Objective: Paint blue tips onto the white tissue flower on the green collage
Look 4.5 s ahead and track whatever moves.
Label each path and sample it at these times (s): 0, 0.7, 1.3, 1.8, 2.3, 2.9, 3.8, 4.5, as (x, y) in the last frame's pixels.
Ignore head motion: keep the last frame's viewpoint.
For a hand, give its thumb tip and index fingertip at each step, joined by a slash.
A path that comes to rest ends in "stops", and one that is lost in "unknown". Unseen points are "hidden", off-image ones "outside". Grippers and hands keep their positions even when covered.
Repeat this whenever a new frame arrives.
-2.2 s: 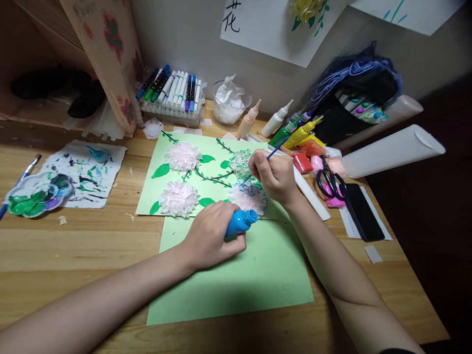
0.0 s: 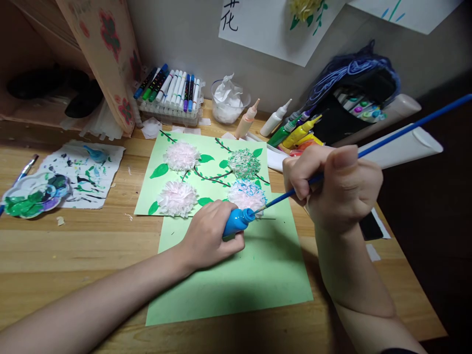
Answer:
thin blue paintbrush: (361, 154) (305, 139) (268, 152) (268, 152) (267, 153) (275, 149) (259, 157) (257, 158)
right hand: (346, 148)/(303, 201) (303, 122)/(278, 160) (263, 140)/(253, 167) (259, 142)/(254, 172) (258, 144)/(253, 174) (264, 140)/(254, 168) (253, 146)/(249, 173) (251, 149)/(248, 175)

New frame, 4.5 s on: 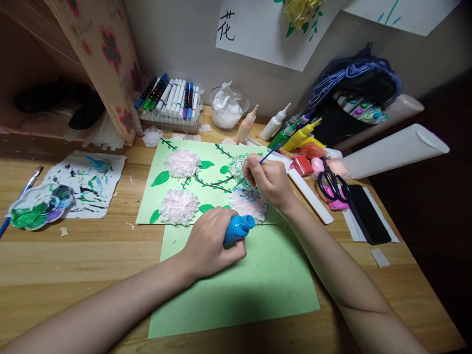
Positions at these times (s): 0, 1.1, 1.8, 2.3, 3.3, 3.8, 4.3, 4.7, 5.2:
thin blue paintbrush: (257, 165) (353, 163) (281, 156) (264, 162) (268, 161) (351, 155) (353, 170) (351, 149) (276, 158)
right hand: (250, 157)/(249, 182) (341, 157)/(298, 209) (275, 145)/(260, 175) (258, 153)/(250, 179) (264, 150)/(254, 175) (379, 113)/(326, 179) (351, 157)/(299, 207) (353, 127)/(305, 179) (263, 150)/(258, 176)

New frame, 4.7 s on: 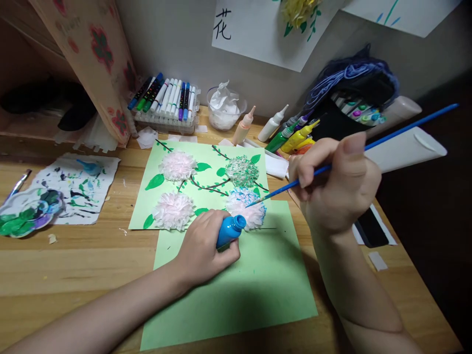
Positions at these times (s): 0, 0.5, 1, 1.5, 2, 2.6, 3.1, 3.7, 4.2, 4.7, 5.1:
thin blue paintbrush: (350, 156) (273, 162) (268, 161) (272, 159) (270, 159) (269, 164) (267, 164) (300, 148) (301, 163) (302, 173) (311, 150)
right hand: (353, 134)/(303, 187) (260, 154)/(255, 180) (257, 155)/(254, 181) (257, 153)/(253, 179) (257, 153)/(257, 181) (255, 158)/(254, 183) (254, 158)/(255, 182) (285, 140)/(269, 171) (301, 152)/(274, 197) (311, 157)/(280, 200) (326, 121)/(290, 167)

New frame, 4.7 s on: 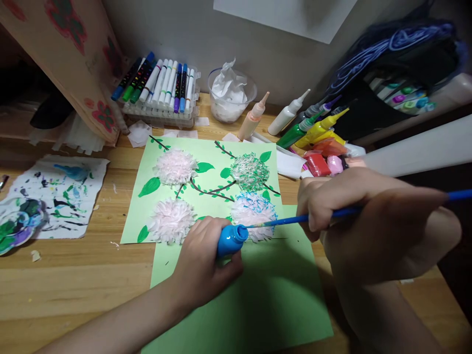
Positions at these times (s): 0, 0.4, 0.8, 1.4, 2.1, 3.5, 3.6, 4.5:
thin blue paintbrush: (361, 209) (364, 163) (300, 159) (287, 163) (299, 159) (295, 158) (298, 158) hidden

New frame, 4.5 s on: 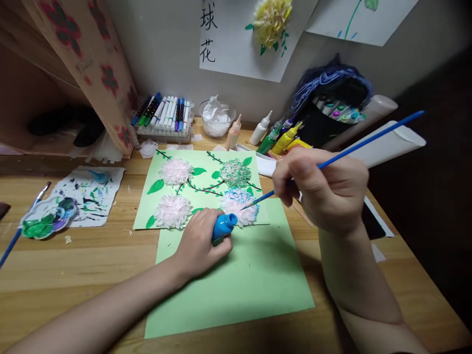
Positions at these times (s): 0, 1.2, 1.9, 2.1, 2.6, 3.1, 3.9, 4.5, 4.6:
thin blue paintbrush: (330, 161) (260, 161) (252, 166) (250, 166) (251, 164) (253, 163) (254, 163) (268, 155) (298, 146)
right hand: (292, 159)/(281, 201) (245, 154)/(251, 178) (239, 156)/(247, 181) (237, 158)/(245, 180) (237, 157)/(245, 180) (240, 156)/(245, 178) (241, 153)/(247, 180) (258, 144)/(256, 174) (293, 127)/(274, 165)

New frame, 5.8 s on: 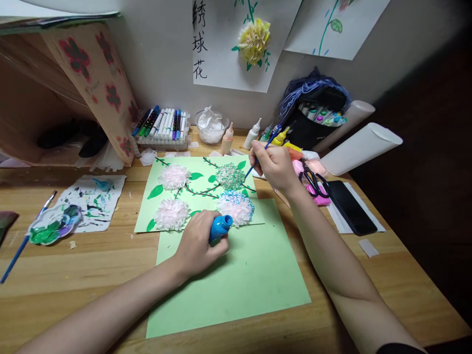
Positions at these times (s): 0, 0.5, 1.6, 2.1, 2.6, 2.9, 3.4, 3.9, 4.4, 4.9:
thin blue paintbrush: (258, 157) (255, 157) (251, 159) (346, 139) (264, 185) (268, 183) (275, 181) (297, 153) (246, 173) (244, 176)
right hand: (253, 141)/(254, 167) (247, 145)/(249, 168) (241, 151)/(247, 174) (360, 103)/(320, 158) (244, 181)/(250, 208) (248, 179)/(253, 206) (255, 179)/(259, 201) (288, 137)/(278, 167) (233, 175)/(240, 182) (232, 178)/(238, 184)

